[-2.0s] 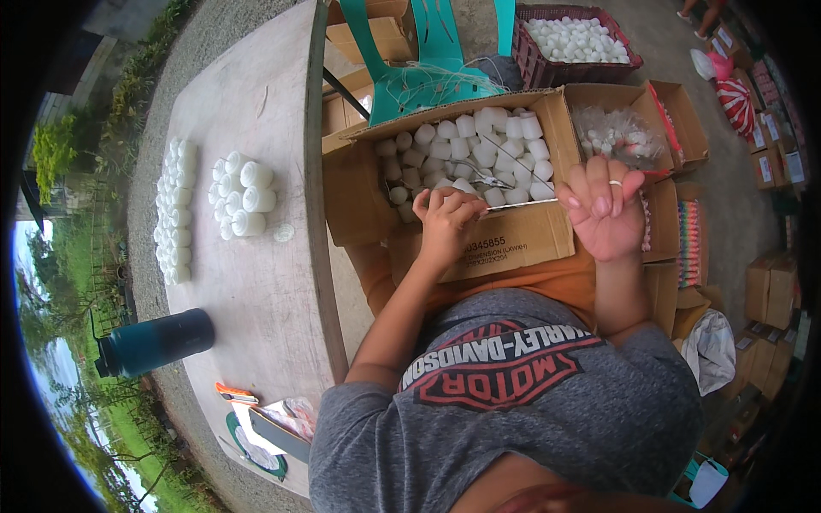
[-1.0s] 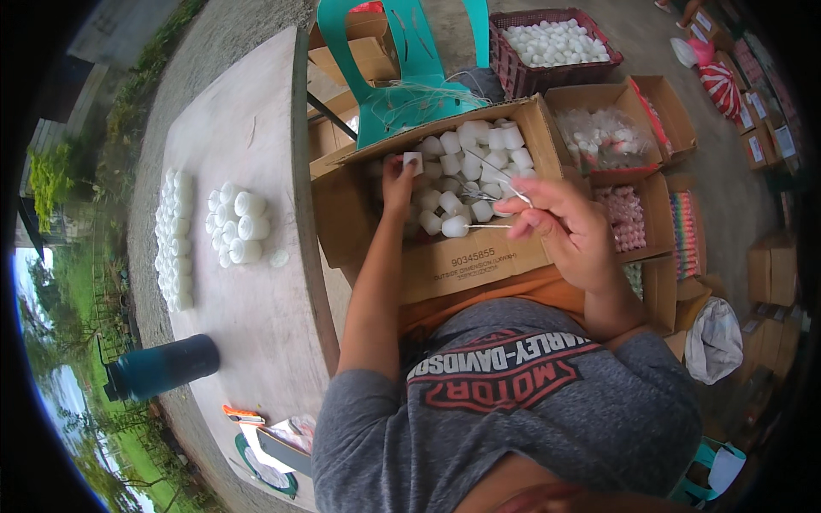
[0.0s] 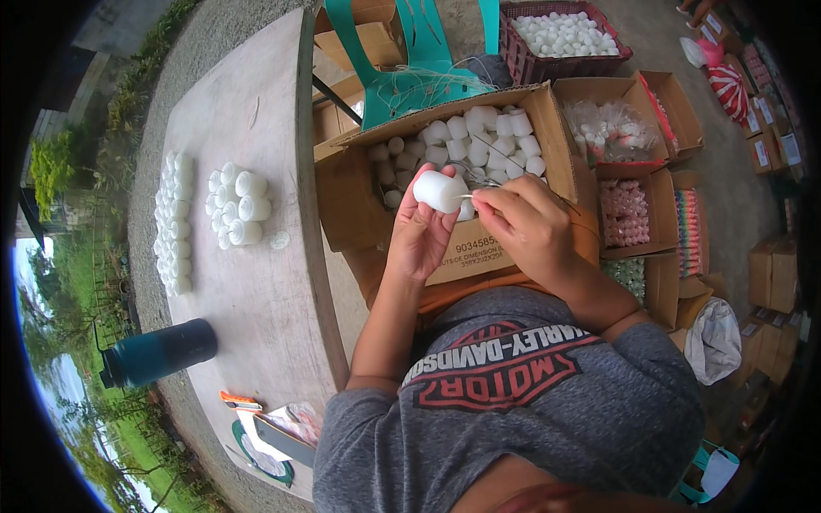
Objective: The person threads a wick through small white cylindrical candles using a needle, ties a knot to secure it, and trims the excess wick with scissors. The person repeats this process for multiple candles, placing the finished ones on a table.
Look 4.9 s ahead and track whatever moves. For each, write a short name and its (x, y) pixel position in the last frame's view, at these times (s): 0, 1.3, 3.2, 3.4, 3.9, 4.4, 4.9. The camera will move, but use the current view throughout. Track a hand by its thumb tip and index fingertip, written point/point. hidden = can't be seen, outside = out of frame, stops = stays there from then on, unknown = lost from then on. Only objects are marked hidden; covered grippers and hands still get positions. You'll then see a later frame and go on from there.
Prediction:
white wick string: (467, 196) (482, 189) (474, 186) stops
left hand: (422, 204)/(427, 165) (432, 206)/(420, 167) (438, 197)/(429, 170) (442, 200)/(431, 170) (432, 193)/(423, 169) (434, 195)/(427, 170) (440, 198)/(431, 170)
right hand: (485, 207)/(485, 197) (479, 201)/(480, 186) (474, 194)/(477, 185) stops

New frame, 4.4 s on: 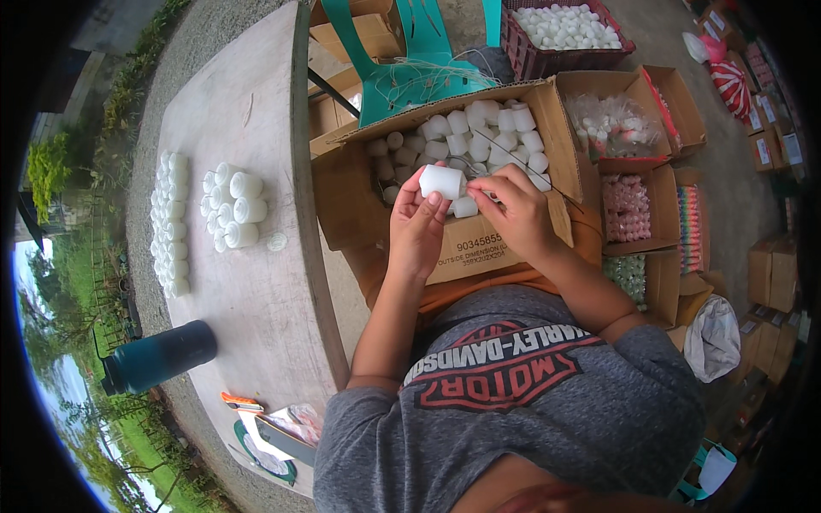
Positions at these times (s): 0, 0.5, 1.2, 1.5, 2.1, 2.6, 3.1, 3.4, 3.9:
small white cylindrical candle: (464, 205) (464, 205) (464, 205) (464, 205) (459, 207) (454, 209) (457, 210) (427, 197) (444, 195)
small white cylindrical candle: (441, 182) (446, 185) (421, 209) (400, 209) (445, 233) (358, 210) (369, 221) (372, 223) (383, 214)
white wick string: (471, 187) (474, 189) (453, 209) (471, 168) (431, 194) (355, 187) (349, 183) (353, 172) (413, 171)
pink-handled scissors: hidden hidden hidden (431, 218) hidden hidden hidden hidden (500, 231)
left hand: (435, 194)/(428, 167) (441, 197)/(432, 168) (396, 197)/(403, 185) (403, 193)/(401, 177) (451, 199)/(460, 192) (334, 182)/(344, 175) (349, 188)/(354, 181) (354, 188)/(359, 181) (405, 190)/(406, 189)
right hand: (475, 196)/(478, 187) (475, 196)/(481, 187) (471, 195)/(474, 190) (496, 166)/(492, 164) (445, 191)/(439, 191) (419, 245)/(419, 227) (404, 235)/(425, 220) (422, 234)/(442, 228) (494, 248)/(482, 223)

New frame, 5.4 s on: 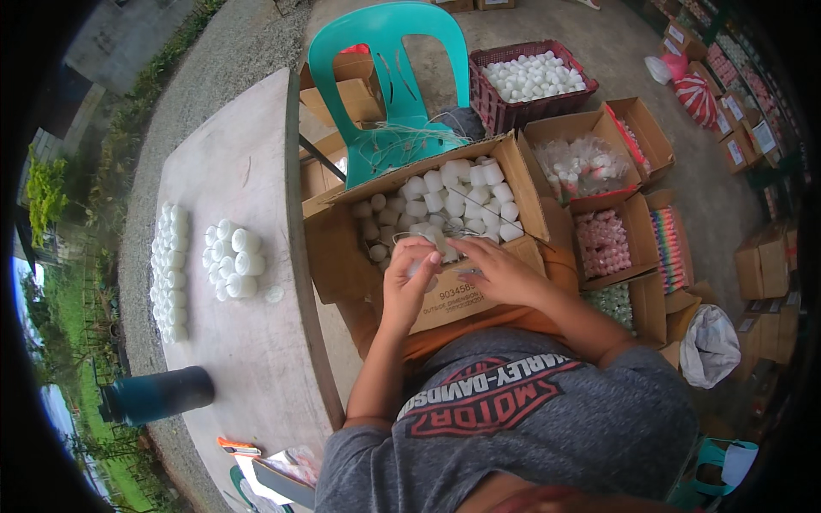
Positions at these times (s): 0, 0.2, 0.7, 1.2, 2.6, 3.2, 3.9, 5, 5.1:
small white cylindrical candle: (417, 268) (420, 275) (410, 262) (365, 251) (408, 241) stops
white wick string: hidden hidden hidden (415, 285) (446, 251) (450, 247) (449, 251) (443, 249) (438, 246)
left hand: (437, 257)/(438, 255) (424, 252)/(429, 252) (392, 242)/(397, 241) (349, 249)/(358, 240) (395, 240)/(402, 230) (398, 241)/(405, 231) (401, 240)/(417, 233) (408, 243)/(407, 234) (405, 243)/(401, 233)
right hand: (464, 276)/(456, 251) (438, 272)/(429, 255) (424, 258)/(418, 233) (438, 323)/(431, 322) (441, 252)/(445, 247) (443, 248)/(447, 240) (440, 253)/(444, 246) (441, 250)/(442, 238) (441, 250)/(444, 234)

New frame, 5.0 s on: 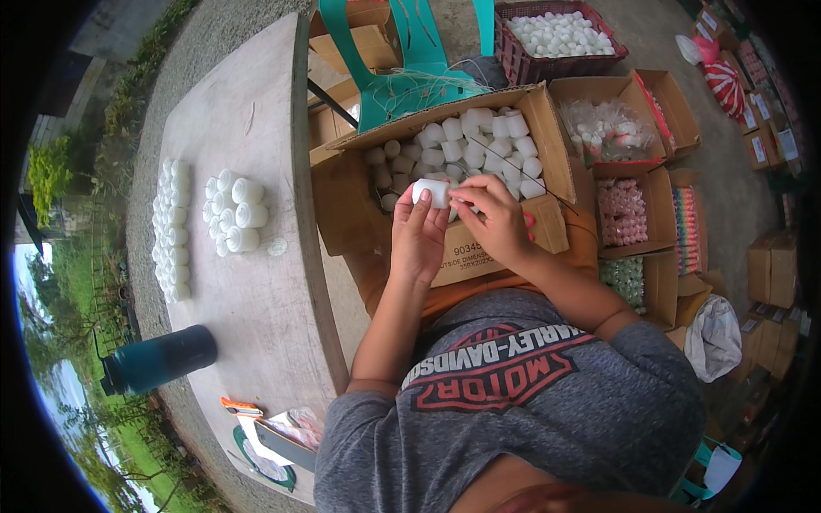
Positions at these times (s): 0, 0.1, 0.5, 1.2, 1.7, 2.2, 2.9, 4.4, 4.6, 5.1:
small white cylindrical candle: (431, 194) (427, 192) (431, 193) (436, 196) (434, 195) (463, 214) hidden (457, 216) stops
white wick string: (462, 201) (456, 198) (460, 201) (461, 201) (463, 197) (483, 196) (472, 177) (458, 191) (467, 203) (461, 197)
left hand: (423, 193)/(422, 183) (421, 192)/(416, 182) (427, 193)/(420, 181) (430, 195)/(431, 184) (450, 205)/(409, 174) (472, 221)/(466, 208) (462, 210)/(461, 206) (453, 205)/(460, 194) (469, 217)/(467, 205) (454, 207)/(451, 206)
right hand: (459, 203)/(461, 190) (459, 203)/(463, 185) (462, 204)/(469, 183) (465, 205)/(467, 199) (463, 202)/(464, 186) (492, 188)/(496, 183) unknown

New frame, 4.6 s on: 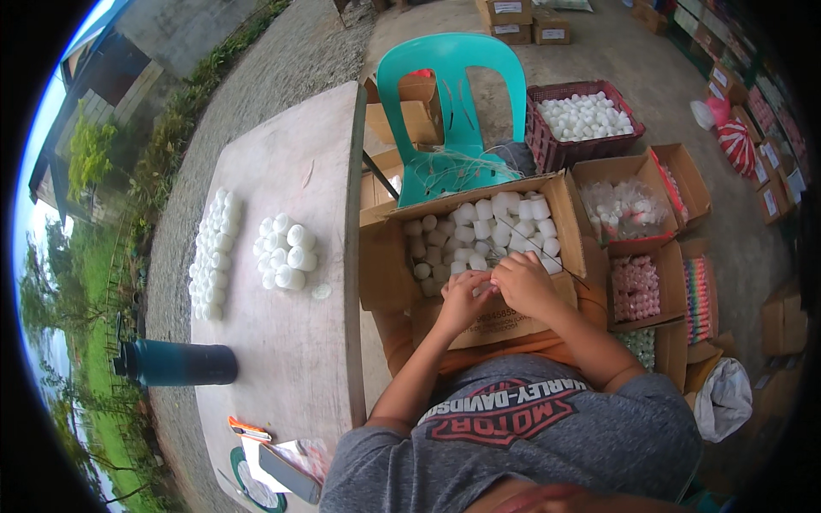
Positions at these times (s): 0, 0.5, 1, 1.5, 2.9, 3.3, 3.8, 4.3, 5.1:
white wick string: (491, 276) (487, 270) (488, 268) (483, 276) (491, 272) (502, 262) (503, 261) (521, 269) (478, 272)
left hand: (492, 289)/(491, 278) (479, 279)/(477, 278) (479, 284)/(476, 282) (480, 278)/(470, 268) (481, 277)/(479, 273) (488, 283)/(488, 278) (479, 275)/(483, 270) (490, 231)/(473, 221) (431, 258)/(453, 247)
right hand: (499, 282)/(500, 283) (497, 276)/(498, 271) (486, 287)/(488, 279) (487, 281)/(492, 277) (499, 257)/(497, 269) (518, 237)/(516, 247) (513, 251)/(502, 236) (524, 270)/(530, 255) (478, 275)/(484, 272)

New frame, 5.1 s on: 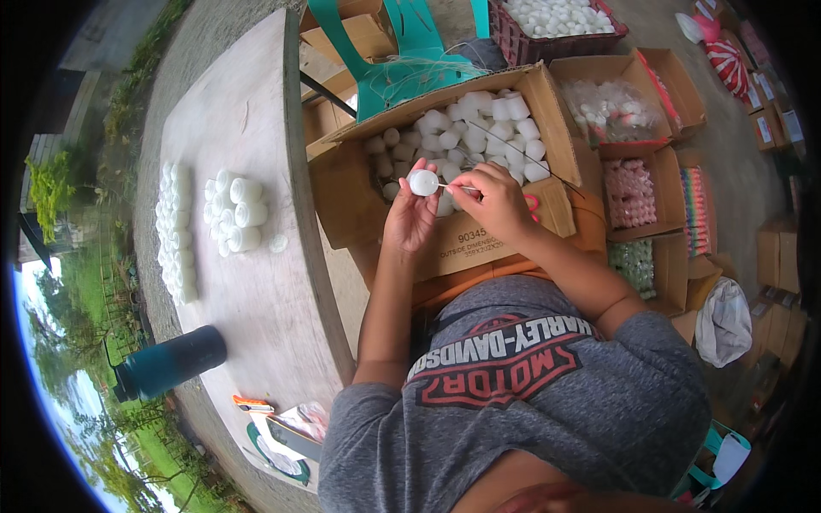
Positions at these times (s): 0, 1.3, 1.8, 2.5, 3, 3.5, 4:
small white cylindrical candle: (423, 182) (445, 183) (444, 181) (446, 180) (441, 176) (398, 177) (403, 176)
white wick string: (452, 187) (466, 184) (468, 184) (466, 181) (467, 176) (464, 189) hidden
left hand: (397, 178)/(421, 161) (442, 184)/(435, 168) (439, 184)/(432, 171) (436, 181)/(435, 173) (427, 178)/(430, 173) (380, 179)/(393, 173) (385, 178)/(397, 172)
right hand: (453, 191)/(460, 187) (467, 187)/(474, 170) (472, 184)/(472, 183) (470, 183)/(471, 181) (477, 179)/(480, 174) (488, 191)/(491, 189) (482, 196)/(483, 193)

